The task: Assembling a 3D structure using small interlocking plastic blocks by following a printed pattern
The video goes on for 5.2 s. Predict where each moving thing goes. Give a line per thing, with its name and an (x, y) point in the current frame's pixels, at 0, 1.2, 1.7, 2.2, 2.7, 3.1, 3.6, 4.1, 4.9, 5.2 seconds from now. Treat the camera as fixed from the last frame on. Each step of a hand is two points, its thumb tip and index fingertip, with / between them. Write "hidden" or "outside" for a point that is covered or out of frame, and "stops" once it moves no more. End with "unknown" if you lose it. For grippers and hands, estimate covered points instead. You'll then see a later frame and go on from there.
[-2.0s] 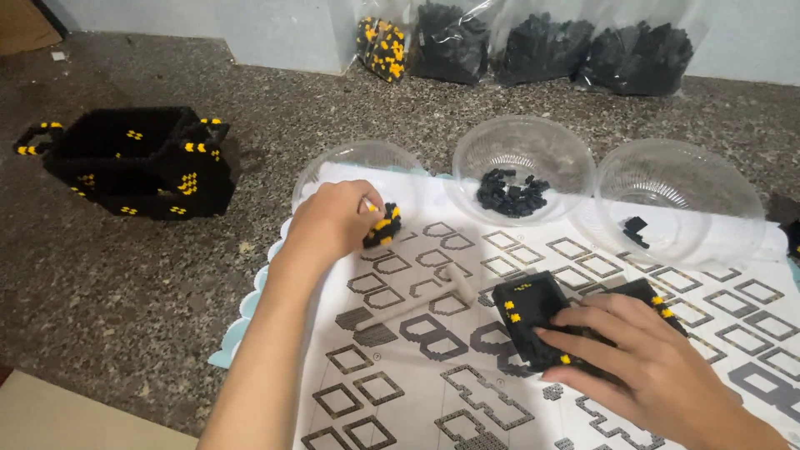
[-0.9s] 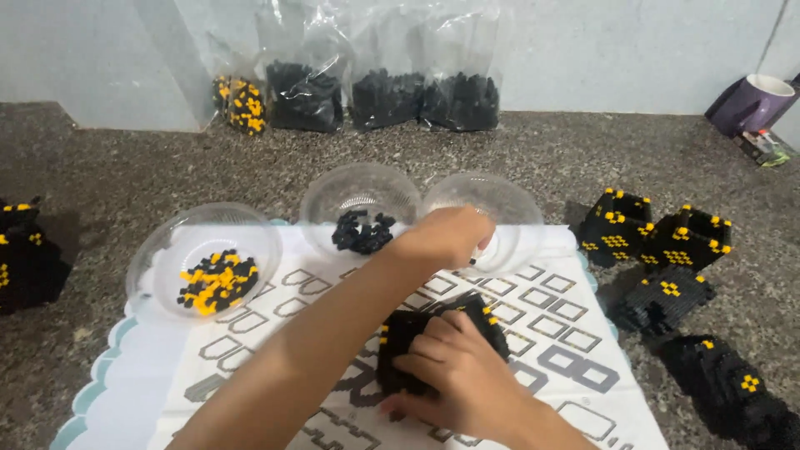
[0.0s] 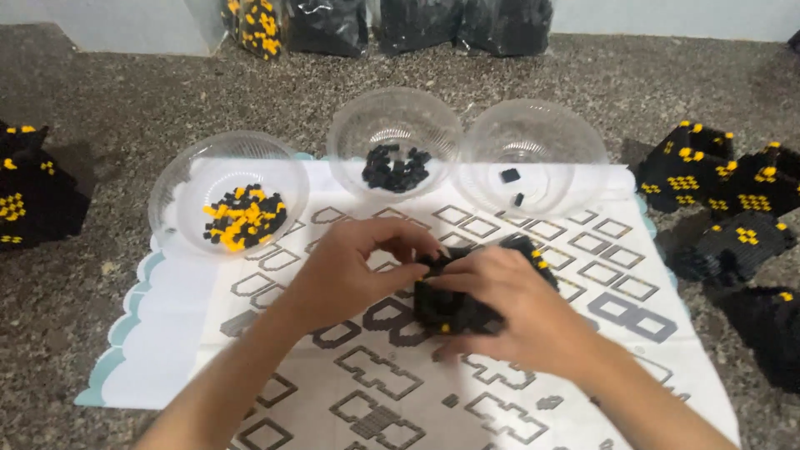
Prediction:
black block shell with yellow accents: (450, 300) (437, 284) (436, 282) (438, 284) (437, 282) (436, 282) (429, 282) (438, 278) (466, 303) (481, 318)
tiny black brick: (425, 260) (323, 172) (323, 175) (334, 180) (343, 194) (324, 180) (271, 138) (260, 131) (266, 140) (257, 131)
left hand: (420, 266)/(435, 247) (322, 185)/(331, 163) (328, 186)/(339, 168) (337, 193)/(346, 173) (350, 213)/(354, 190) (329, 194)/(333, 172) (273, 152)/(281, 125) (260, 140)/(269, 118) (275, 149)/(270, 134) (268, 144)/(254, 116)
right hand: (441, 354)/(433, 285) (438, 344)/(427, 289) (437, 342)/(425, 288) (438, 350)/(431, 280) (440, 345)/(430, 276) (440, 347)/(427, 280) (438, 338)/(430, 305) (441, 330)/(436, 305) (494, 323)/(474, 344) (501, 353)/(500, 362)

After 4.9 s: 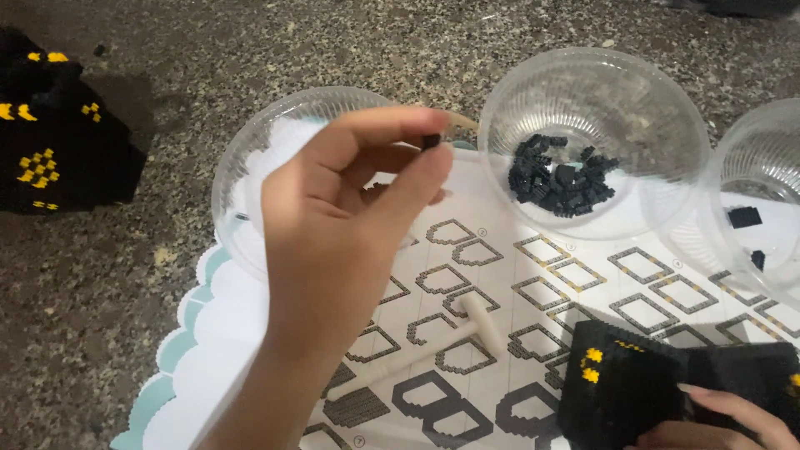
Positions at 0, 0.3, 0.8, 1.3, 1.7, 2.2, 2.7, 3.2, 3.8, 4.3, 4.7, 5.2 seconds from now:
black block shell with yellow accents: (619, 387) (617, 394) (619, 398) (617, 402) (619, 400) (620, 400) (620, 399) (621, 398) (617, 404) (622, 413) stops
tiny black brick: (430, 141) (422, 124) (433, 134) (460, 148) (447, 117) (450, 128) (501, 191) (486, 172) (491, 180) (498, 182) stops
left hand: (443, 161)/(440, 131) (433, 151)/(424, 96) (444, 151)/(437, 112) (469, 176)/(470, 123) (440, 148)/(455, 86) (451, 159)/(460, 101) (501, 216)/(519, 174) (492, 198)/(508, 154) (485, 205)/(511, 161) (495, 211)/(513, 158) (499, 216)/(522, 164) (497, 216)/(517, 166)
right hand: (675, 442)/(622, 449) outside outside outside outside outside outside outside outside outside outside outside/(608, 447)

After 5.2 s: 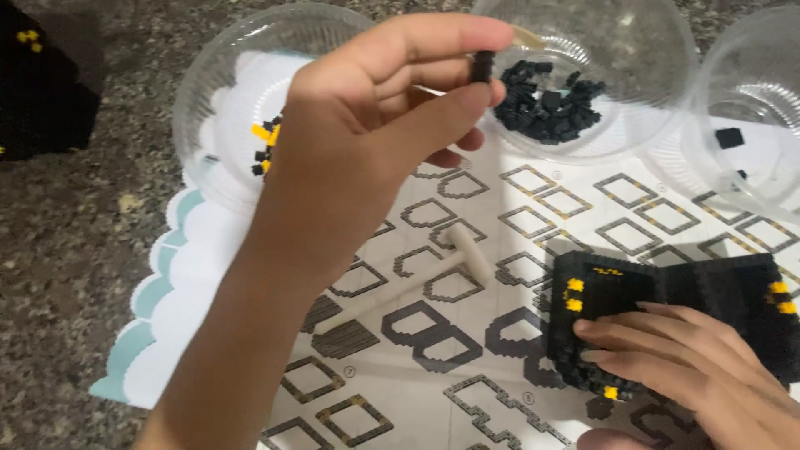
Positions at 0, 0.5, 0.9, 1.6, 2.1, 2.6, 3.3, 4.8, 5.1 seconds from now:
black block shell with yellow accents: (604, 323) (602, 325) (582, 315) (608, 332) (614, 331) (619, 333) (591, 338) (608, 342) (618, 330)
tiny black brick: (481, 67) (495, 94) (533, 161) hidden hidden hidden hidden hidden hidden
left hand: (481, 98)/(502, 42) (511, 128)/(513, 77) (581, 201)/(568, 163) (589, 374)/(594, 371) (586, 378)/(612, 360) (585, 360)/(622, 346) (542, 315)/(554, 306) (579, 383)/(605, 363) (588, 388)/(647, 407)
right hand: (584, 434)/(593, 354) (569, 406)/(587, 346) (608, 402)/(595, 385) (616, 407)/(651, 381) (618, 401)/(652, 377) (621, 398)/(649, 364) (614, 414)/(647, 383) (612, 402)/(650, 358) (618, 401)/(645, 372)

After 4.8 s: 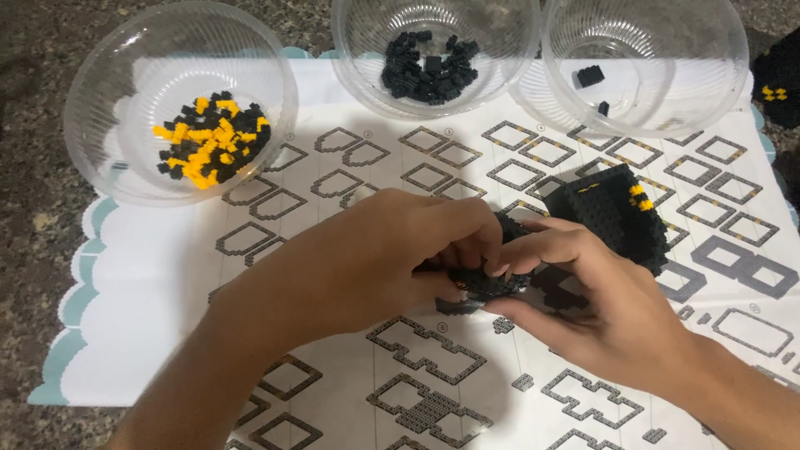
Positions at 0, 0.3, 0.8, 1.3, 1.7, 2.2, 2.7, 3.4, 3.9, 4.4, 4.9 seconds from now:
small white plastic mallet: (322, 254) (322, 254) (322, 254) (322, 254) (322, 254) (322, 254) (322, 254) (322, 254) (322, 254) (309, 246) (436, 298)
black block shell with yellow accents: (485, 260) (489, 247) (475, 245) (461, 253) (453, 251) (459, 247) (481, 252) (485, 252) (485, 263) (497, 270) (505, 273)
left hand: (460, 297)/(475, 274) (463, 297)/(494, 296) (480, 323)/(510, 324) (442, 338)/(476, 330) (419, 372)/(482, 336) (426, 360)/(474, 333) (460, 284)/(468, 285) (474, 279)/(491, 276) (340, 304)/(324, 247) (292, 327)/(305, 298) (415, 391)/(411, 373)
right hand: (502, 313)/(523, 267) (511, 313)/(525, 281) (531, 315)/(534, 288) (500, 316)/(501, 310) (489, 324)/(485, 302) (486, 333)/(488, 307) (496, 325)/(505, 261) (500, 317)/(505, 250) (501, 308)/(499, 242) (510, 305)/(494, 247) (512, 305)/(503, 240)

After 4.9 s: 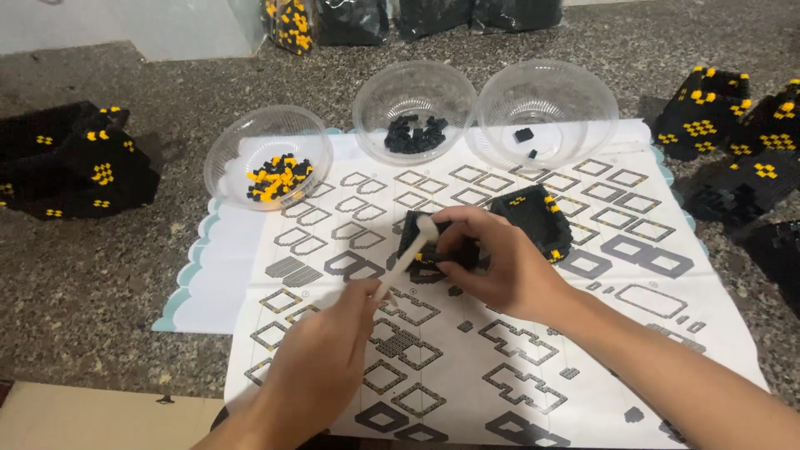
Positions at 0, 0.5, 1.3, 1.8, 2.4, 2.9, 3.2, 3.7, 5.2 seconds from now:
small white plastic mallet: (400, 266) (399, 261) (421, 285) (420, 280) (399, 273) (409, 262) (351, 135) (373, 137) (434, 162)
black block shell with yellow accents: (438, 243) (438, 245) (437, 242) (435, 241) (438, 242) (440, 243) (464, 181) (475, 174) (495, 190)
left hand: (374, 306)/(376, 306) (372, 312)/(377, 317) (395, 323)/(399, 318) (392, 312)/(398, 310) (378, 311)/(378, 309) (379, 305)/(387, 304) (410, 213)/(396, 170) (446, 187)/(433, 166) (404, 176)/(421, 150)
right hand: (445, 266)/(433, 220) (445, 267)/(433, 222) (444, 262)/(432, 222) (442, 271)/(427, 222) (448, 271)/(433, 223) (453, 267)/(438, 243) (492, 204)/(509, 130) (487, 211)/(528, 110) (485, 213)/(493, 160)

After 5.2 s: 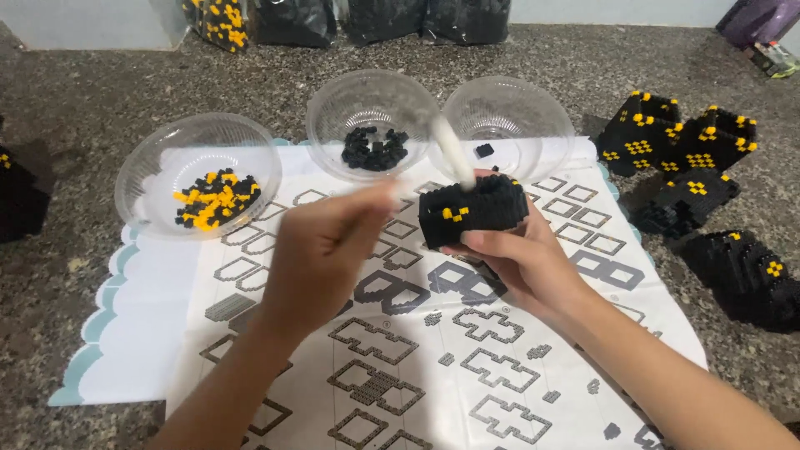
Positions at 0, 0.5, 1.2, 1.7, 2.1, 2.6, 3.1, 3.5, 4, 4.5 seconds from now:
small white plastic mallet: (412, 185) (425, 192) (427, 195) (418, 199) (335, 149) (284, 118) (311, 208) (252, 196) (188, 136) (244, 168)
black block shell with yellow accents: (471, 211) (473, 210) (473, 210) (484, 201) (472, 208) (430, 255) (420, 267) (410, 263) stops
left hand: (387, 205)/(402, 174) (381, 204)/(402, 191) (396, 218)/(408, 186) (377, 199)/(388, 176) (323, 161)/(331, 145) (271, 143)/(294, 130) (311, 199)/(320, 205) (235, 137)/(246, 145) (51, 75)/(135, 109) (169, 90)/(210, 117)
right hand: (468, 239)/(469, 180) (469, 237)/(471, 177) (467, 244)/(468, 182) (482, 227)/(467, 191) (466, 250)/(475, 192) (416, 302)/(441, 247) (414, 300)/(406, 262) (426, 297)/(416, 282) unknown

